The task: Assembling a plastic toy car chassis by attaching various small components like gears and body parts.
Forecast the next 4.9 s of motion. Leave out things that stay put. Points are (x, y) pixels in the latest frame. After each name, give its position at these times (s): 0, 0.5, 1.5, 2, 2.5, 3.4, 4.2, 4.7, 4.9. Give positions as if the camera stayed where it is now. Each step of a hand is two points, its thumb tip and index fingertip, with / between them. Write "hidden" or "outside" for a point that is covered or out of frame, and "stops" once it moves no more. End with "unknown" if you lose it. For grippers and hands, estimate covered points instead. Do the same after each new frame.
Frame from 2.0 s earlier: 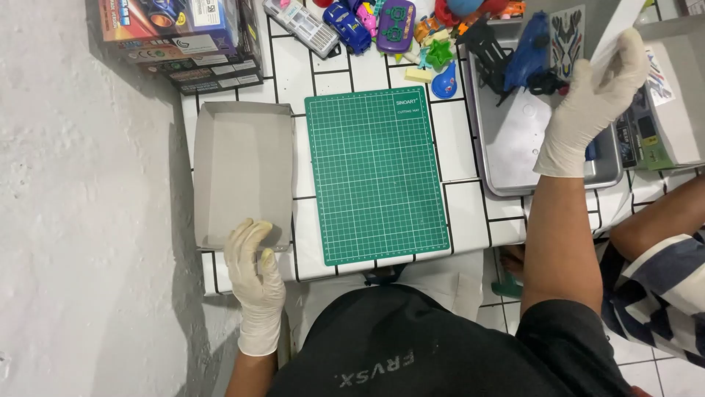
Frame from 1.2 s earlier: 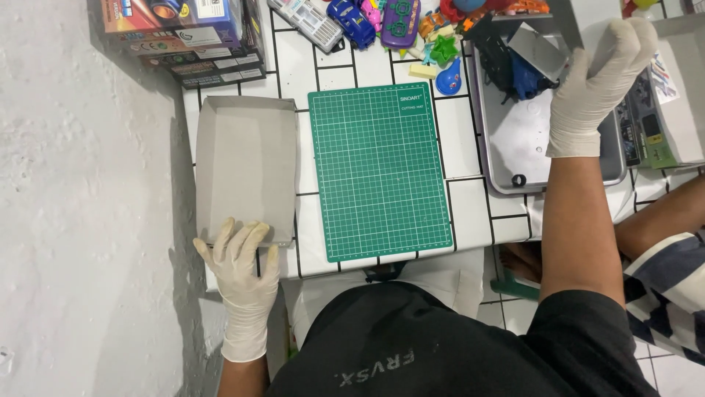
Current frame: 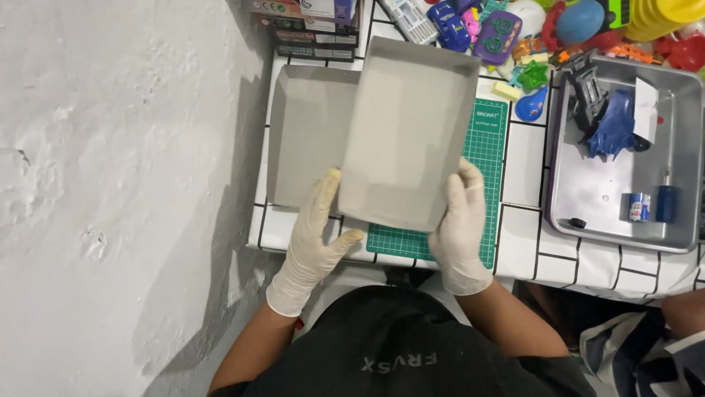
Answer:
gray cardboard box base: (409, 135) (317, 138) (319, 134) (316, 134) (309, 134) stops
black toy car chassis: (586, 97) (586, 97) (586, 97) (586, 97) (586, 97) (581, 88) (631, 84) (591, 125) (486, 163)
left hand: (372, 234)/(339, 177) (292, 213)/(264, 178) (282, 195)/(259, 163) (279, 192)/(267, 170) (283, 191)/(270, 171) (406, 218)/(411, 194) (406, 217)/(411, 193) (409, 219)/(409, 187) (410, 220)/(406, 185)
right hand: (454, 176)/(458, 161) (352, 219)/(361, 162) (350, 213)/(351, 163) (345, 214)/(338, 181) (344, 207)/(339, 180) (571, 123)/(610, 72) (648, 90)/(653, 68) (603, 132)/(616, 110) (499, 177)/(498, 157)

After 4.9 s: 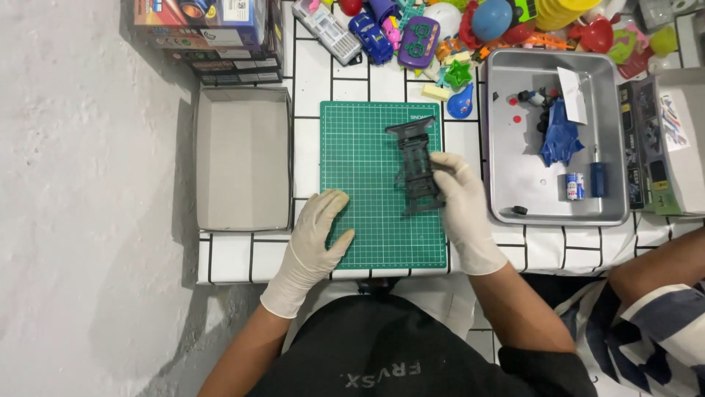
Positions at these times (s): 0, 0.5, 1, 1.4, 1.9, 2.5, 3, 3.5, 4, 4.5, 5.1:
black toy car chassis: (416, 165) (379, 177) stops
left hand: (357, 231)/(346, 197) (362, 235)/(348, 195) (376, 229)/(364, 173) (372, 222)/(364, 175) (371, 220)/(365, 177) (371, 223)/(368, 181) (370, 223)/(367, 181) (370, 223)/(368, 181) (368, 223)/(368, 181) (373, 225)/(367, 179) (371, 222)/(362, 183)
right hand: (432, 177)/(430, 158) (397, 200)/(396, 173) (388, 230)/(397, 171) (391, 222)/(396, 175) (391, 224)/(393, 179) (393, 224)/(391, 183) (394, 225)/(391, 183) (394, 226)/(391, 184) (390, 225)/(390, 185) (390, 226)/(394, 185) (530, 151)/(565, 135)

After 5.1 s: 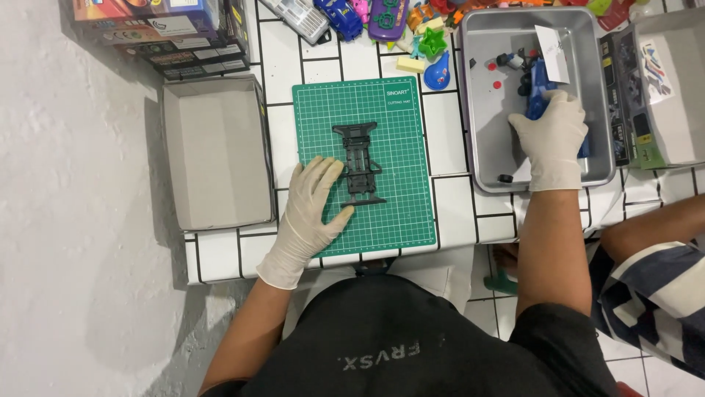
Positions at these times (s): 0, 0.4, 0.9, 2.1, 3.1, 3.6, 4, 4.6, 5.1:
blue toy car body shell: (539, 90) (540, 93) (488, 115) (404, 151) (395, 157) stops
small silver and blue motor: (515, 61) (515, 61) (515, 61) (515, 61) (515, 61) (515, 61) (515, 61) (491, 91) (405, 206)
right hand: (511, 116)/(546, 96) (517, 121)/(542, 100) (503, 131)/(496, 108) (405, 184)/(418, 144) (395, 200)/(401, 157) (447, 153)/(447, 135) (523, 69)/(522, 56) (489, 98)/(495, 82) (411, 210)/(403, 196)

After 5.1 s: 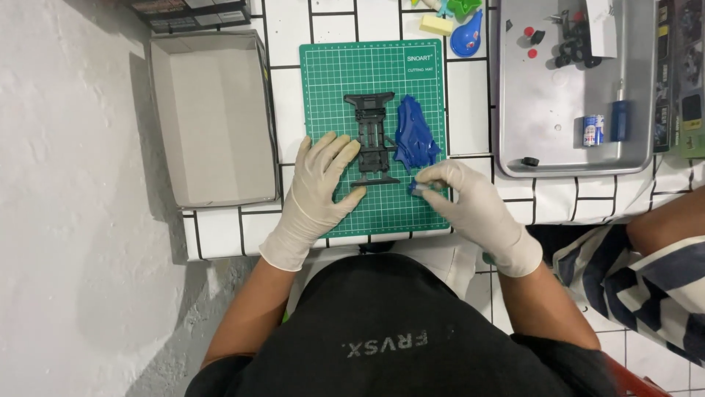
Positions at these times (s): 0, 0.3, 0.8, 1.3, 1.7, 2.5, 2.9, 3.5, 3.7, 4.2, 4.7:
small silver and blue motor: (419, 189) (405, 194) (402, 191) (401, 190) (401, 190) (393, 206) (385, 206) (395, 203) (394, 202) stops
tiny metal piece: hidden hidden hidden hidden hidden hidden hidden (427, 198) (425, 201) (430, 171) (416, 169)
left hand: (368, 188)/(358, 143) (367, 187)/(358, 143) (366, 187)/(358, 145) (366, 187)/(357, 146) (366, 187)/(357, 145) (394, 213)/(398, 185) (393, 215)/(394, 194) (394, 195)/(396, 191) (392, 202)/(396, 193) (398, 200)/(393, 192) (369, 184)/(374, 147)
right hand: (425, 194)/(417, 178) (409, 195)/(404, 188) (410, 195)/(401, 183) (412, 195)/(405, 182) (409, 193)/(401, 185) (398, 209)/(395, 197) (387, 214)/(389, 199) (419, 203)/(420, 191) (416, 206)/(418, 196) (425, 174)/(426, 164) (411, 174)/(410, 165)

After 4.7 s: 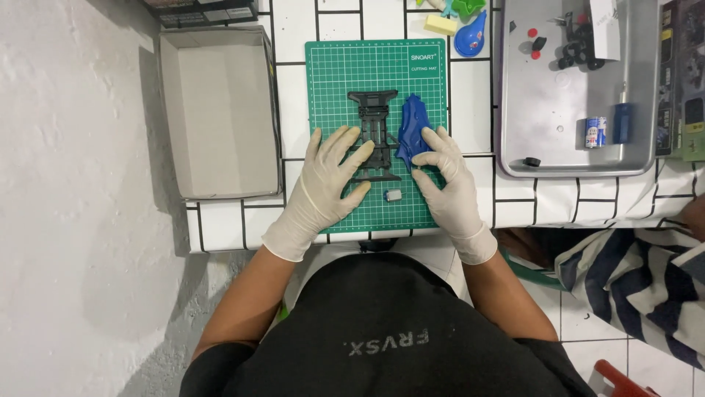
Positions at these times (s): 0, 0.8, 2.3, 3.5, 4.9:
tiny metal piece: (418, 167) (408, 169) (406, 192) (403, 191) (389, 196)
left hand: (371, 181)/(376, 144) (368, 181)/(373, 144) (408, 197)/(408, 178) (405, 191)/(397, 192) (389, 206)/(382, 180)
right hand: (413, 171)/(412, 162) (404, 173)/(404, 165) (401, 196)/(411, 190) (403, 197)/(403, 192) (395, 195)/(394, 192)

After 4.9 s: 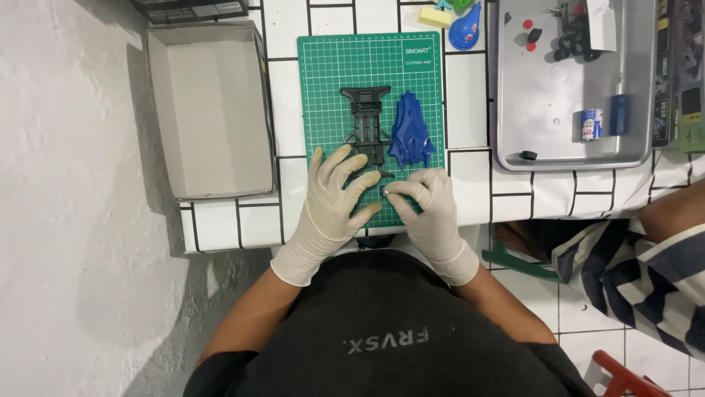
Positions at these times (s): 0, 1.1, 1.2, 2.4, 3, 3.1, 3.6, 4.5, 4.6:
white-backed sticker sheet: (603, 24) (603, 24) (603, 24) (603, 24) (598, 9) (605, 13) (626, 11) (616, 10) (620, 15)
left hand: (386, 202)/(378, 176) (375, 196)/(373, 178) (364, 185)/(364, 165) (347, 165)/(331, 127) (347, 164)/(334, 130) stops
right hand: (391, 191)/(390, 188) (537, 139)/(541, 138) (544, 139)/(545, 135) (586, 81)/(574, 64) (612, 37)/(599, 36) (610, 36)/(598, 39) (647, 42)/(640, 26) (621, 44)/(634, 23) (624, 45)/(666, 19)

